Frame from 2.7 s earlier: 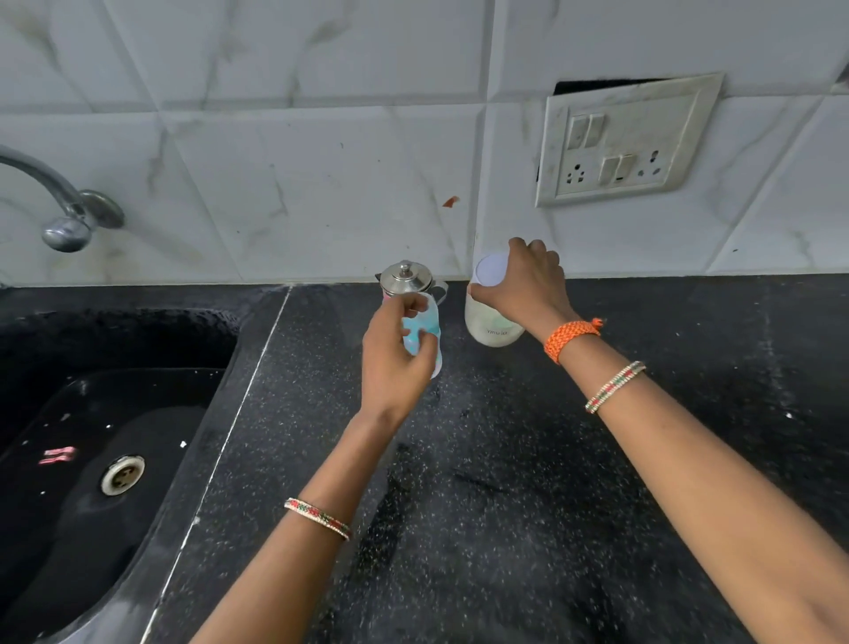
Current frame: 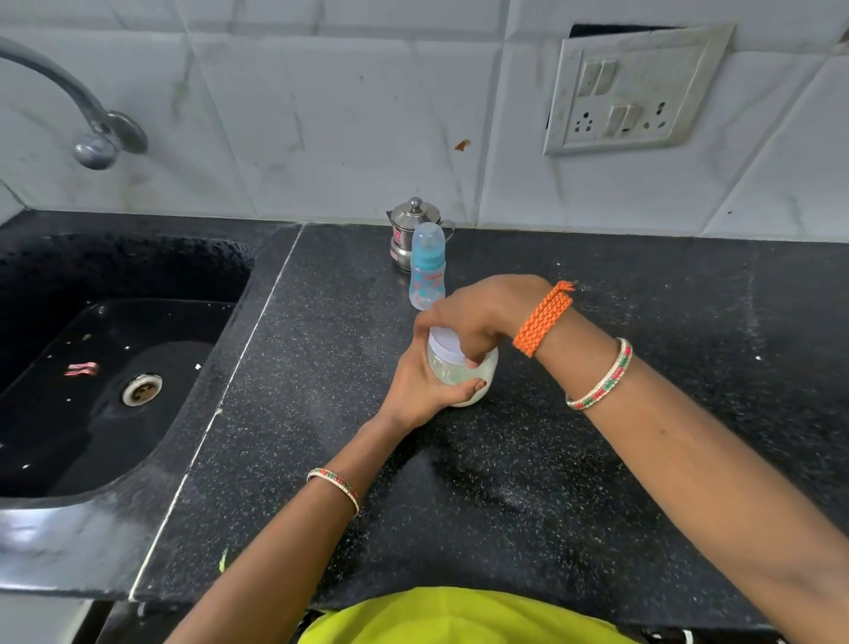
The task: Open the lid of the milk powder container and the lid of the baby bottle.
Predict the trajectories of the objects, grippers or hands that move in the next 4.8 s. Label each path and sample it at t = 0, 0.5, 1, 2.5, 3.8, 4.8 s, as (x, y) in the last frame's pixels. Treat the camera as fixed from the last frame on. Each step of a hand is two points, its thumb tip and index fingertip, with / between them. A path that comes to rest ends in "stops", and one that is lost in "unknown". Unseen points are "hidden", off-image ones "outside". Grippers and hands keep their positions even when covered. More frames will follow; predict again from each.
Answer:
clear milk powder jar: (464, 374) (478, 358) (519, 319) (501, 305) stops
lavender jar lid: hidden hidden (513, 275) (512, 390) stops
patterned baby bottle: (427, 287) (427, 287) (427, 287) (394, 302) (354, 347) (354, 383)
clear bottle cap: (428, 239) (428, 239) (428, 239) (406, 255) hidden hidden
teal bottle ring with nipple: (427, 258) (427, 258) (427, 258) (401, 272) (355, 313) (379, 299)
left hand: (483, 383)/(450, 324) (488, 383)/(458, 309) (524, 346)/(492, 278) (417, 309)/(382, 272) (382, 336)/(351, 321) (382, 359)/(417, 351)

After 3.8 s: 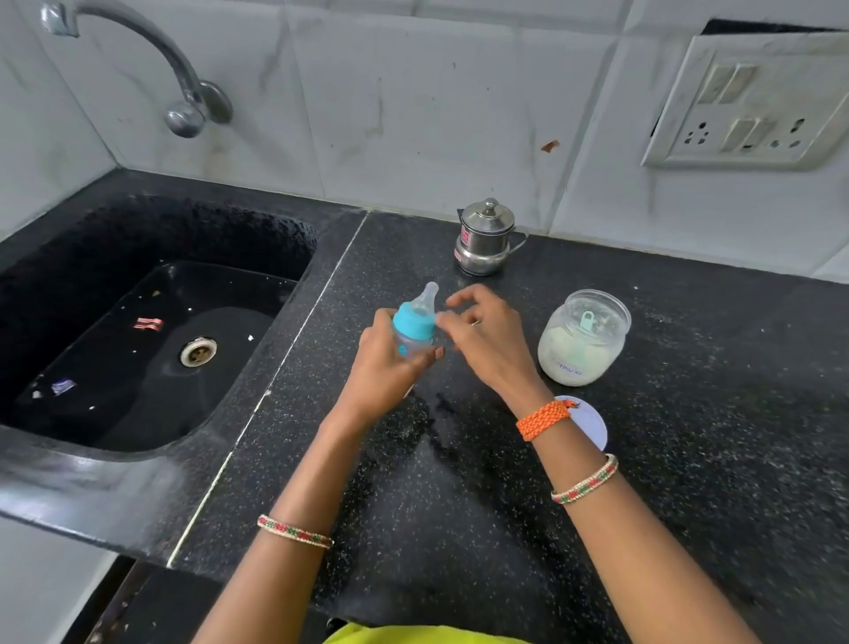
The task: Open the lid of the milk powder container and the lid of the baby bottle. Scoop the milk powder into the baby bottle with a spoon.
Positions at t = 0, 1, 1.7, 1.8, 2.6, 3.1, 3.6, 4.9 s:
patterned baby bottle: (410, 352) (416, 405) (417, 415) (423, 398) (423, 359) stops
teal bottle ring with nipple: (417, 317) (458, 321) (459, 350) (457, 334) (473, 384) (490, 395) stops
left hand: (440, 346)/(410, 325) (455, 390)/(485, 378) (454, 385)/(487, 390) (453, 368)/(483, 368) (445, 373)/(435, 332) (446, 364)/(411, 292) (545, 320)/(551, 269) (540, 349)/(539, 301)
right hand: (434, 314)/(446, 304) (427, 321)/(450, 333) (457, 385)/(435, 342) (463, 371)/(429, 326) (475, 399)/(465, 362) (504, 324)/(497, 297) (594, 313)/(610, 301) (591, 318)/(593, 319)

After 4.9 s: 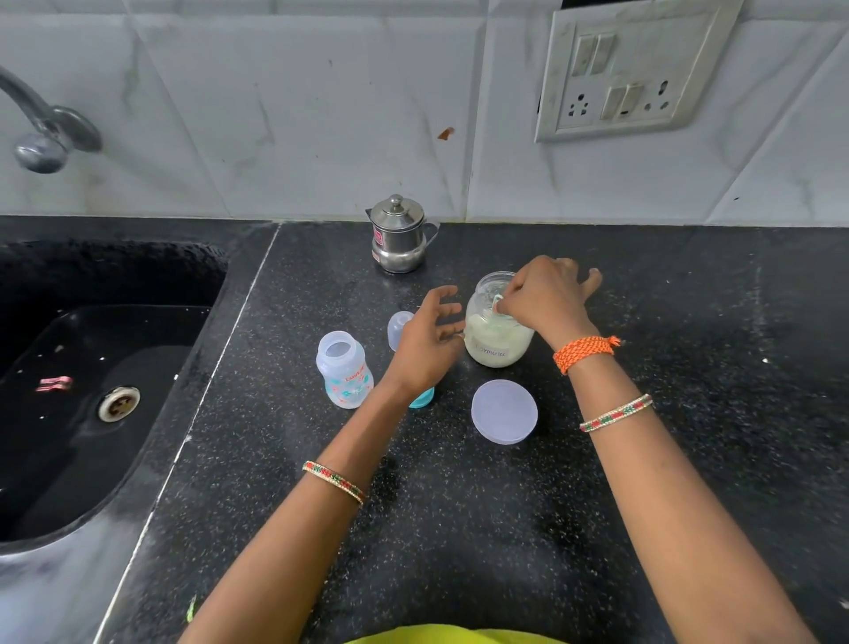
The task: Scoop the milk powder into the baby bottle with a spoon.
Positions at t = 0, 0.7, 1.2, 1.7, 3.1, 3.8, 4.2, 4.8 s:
pale green measuring scoop: (496, 305) (500, 298) (509, 295) (510, 298) (341, 330) (329, 356) (333, 351) (529, 269)
left hand: (461, 340)/(454, 292) (456, 343)/(452, 295) (442, 336)/(442, 289) (442, 339)/(445, 294) (309, 403)/(296, 349) (359, 384)/(330, 350) (359, 385)/(331, 352) (387, 357)/(372, 313)
right hand: (506, 300)/(508, 301) (503, 285)/(510, 292) (513, 281)/(519, 287) (517, 286)/(522, 285) (363, 302)/(363, 313) (364, 353)/(350, 345) (369, 343)/(356, 340) (556, 264)/(577, 249)

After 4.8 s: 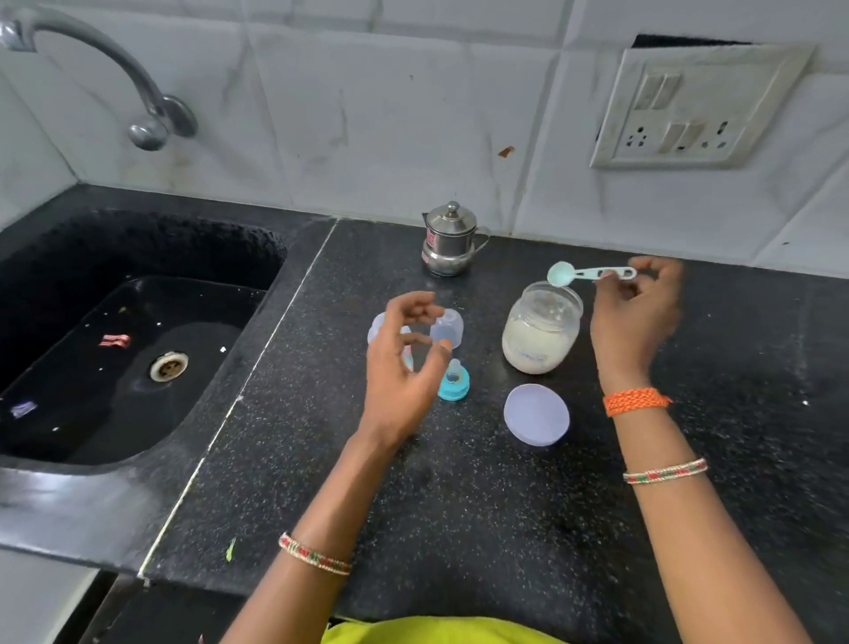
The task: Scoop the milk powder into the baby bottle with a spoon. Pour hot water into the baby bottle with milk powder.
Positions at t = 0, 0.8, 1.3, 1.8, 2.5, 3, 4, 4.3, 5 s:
pale green measuring scoop: (584, 274) hidden hidden hidden (549, 320) stops
small steel kettle: (448, 240) (448, 240) (449, 237) (457, 226) (458, 282) (452, 300) (466, 276) (468, 272) (477, 258)
left hand: (444, 337)/(435, 296) (507, 305)/(499, 249) (425, 194)/(433, 168) (387, 222)/(395, 195) (370, 368)/(375, 342) (377, 384)/(378, 346) (354, 379)/(339, 331) (354, 380)/(341, 332) (354, 380)/(355, 340)
right hand: (607, 275)/(629, 263) (562, 292)/(558, 295) (468, 244)/(476, 241) (483, 219)/(487, 221) (490, 245)/(489, 234) (467, 255)/(462, 244) (480, 223)/(477, 213) (482, 216)/(479, 207) (489, 202)/(488, 191)

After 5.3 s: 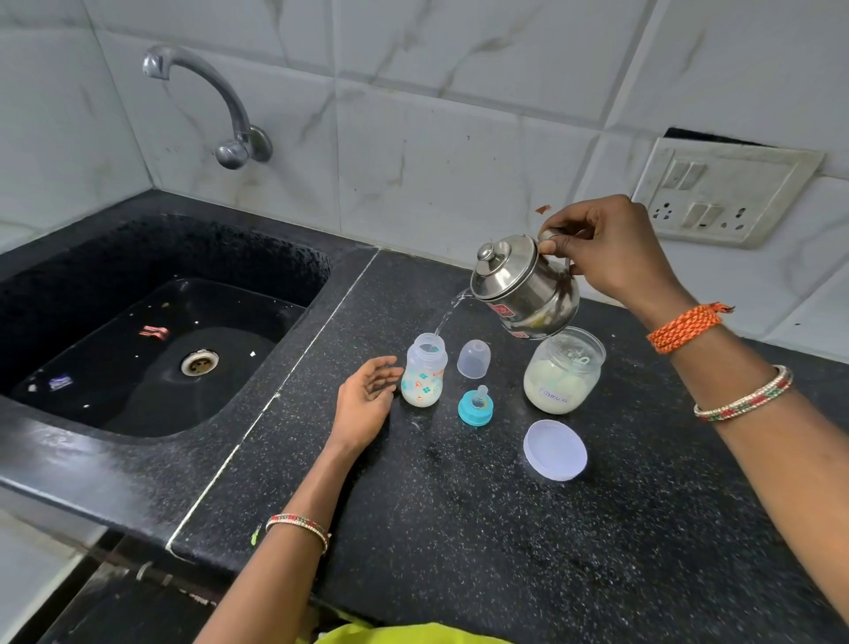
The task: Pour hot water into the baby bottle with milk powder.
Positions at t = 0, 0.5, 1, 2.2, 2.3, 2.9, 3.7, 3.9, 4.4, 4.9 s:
small steel kettle: (525, 288) (524, 283) (518, 290) (523, 282) (523, 282) (530, 272) stops
right hand: (540, 238)/(538, 230) (540, 235)/(539, 225) (531, 240)/(530, 228) (536, 230)/(535, 221) (537, 229)/(537, 218) (546, 216)/(544, 207) (545, 209)/(548, 198) (546, 208)/(547, 197) (548, 208)/(546, 201) (543, 216)/(542, 206)

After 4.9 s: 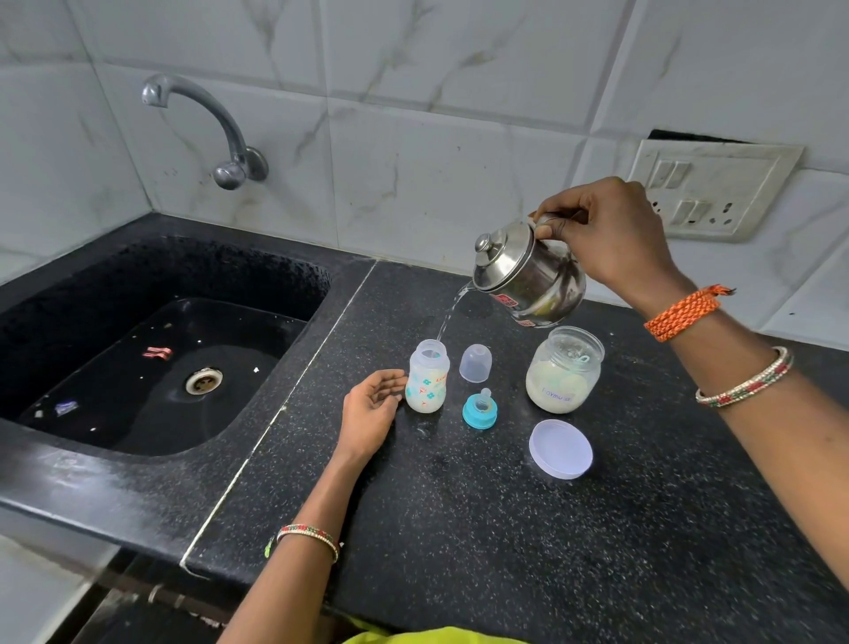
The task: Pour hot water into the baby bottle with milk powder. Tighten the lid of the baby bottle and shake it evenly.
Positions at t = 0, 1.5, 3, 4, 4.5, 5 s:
teal bottle ring with nipple: (480, 409) (480, 409) (473, 410) (426, 356) stops
small steel kettle: (529, 275) (499, 316) (496, 278) stops
left hand: (392, 400)/(404, 375) (399, 328)/(412, 310) (415, 395)/(420, 357) (431, 409)/(419, 370) stops
right hand: (536, 221)/(534, 210) (538, 293)/(534, 288) (476, 420)/(471, 394) (404, 349)/(430, 325) (444, 354)/(414, 349) (416, 360)/(428, 331)

